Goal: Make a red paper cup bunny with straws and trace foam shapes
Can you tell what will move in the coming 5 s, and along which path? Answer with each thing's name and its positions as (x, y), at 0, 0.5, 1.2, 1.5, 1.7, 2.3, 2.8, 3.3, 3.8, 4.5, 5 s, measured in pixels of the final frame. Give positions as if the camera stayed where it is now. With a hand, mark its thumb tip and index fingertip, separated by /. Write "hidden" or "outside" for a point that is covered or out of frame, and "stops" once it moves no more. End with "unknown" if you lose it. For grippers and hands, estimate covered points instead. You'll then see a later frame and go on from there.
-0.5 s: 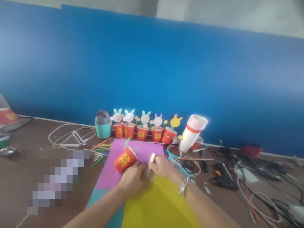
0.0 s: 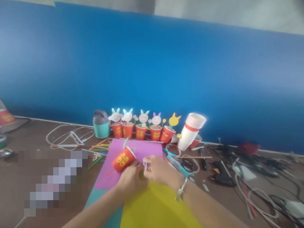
white marker with purple end: (145, 164) (162, 155) (165, 177) (166, 177) (166, 177) (174, 170) (163, 175) (160, 179) (153, 183) (160, 165) (157, 160)
clear tape roll: (147, 173) (148, 172) (151, 173) stops
left hand: (143, 178)/(144, 174) (146, 179)/(147, 167) (152, 180)/(153, 170) (152, 181)/(155, 169) (152, 181)/(155, 169) (153, 181)/(153, 169) (153, 179)/(154, 171) (152, 180)/(153, 172) (150, 178)/(151, 173) (152, 179)/(152, 172) (152, 181)/(152, 172)
right hand: (148, 170)/(146, 170) (160, 154)/(155, 158) (168, 190)/(156, 171) (168, 188)/(157, 170) (168, 187)/(158, 171) (169, 168)/(164, 162) (161, 176)/(159, 176) (159, 180)/(155, 179) (153, 183)/(151, 179) (158, 166)/(158, 172) (155, 162)/(158, 170)

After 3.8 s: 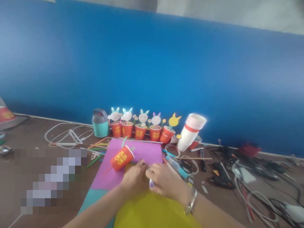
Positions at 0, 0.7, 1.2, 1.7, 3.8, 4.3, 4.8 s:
white marker with purple end: (152, 183) (159, 166) (156, 160) (169, 180) (167, 169) (171, 172) (168, 172)
clear tape roll: (150, 172) (151, 173) (150, 174) (150, 176) (134, 174) stops
yellow foam sheet: (147, 205) (147, 205) (147, 205) (147, 205) hidden (130, 189) (130, 189)
right hand: (151, 183)/(150, 180) (156, 167)/(157, 173) (154, 163)/(156, 170) (171, 191)/(161, 177) (163, 163)/(160, 169) (159, 165)/(160, 172) (158, 167)/(163, 173)

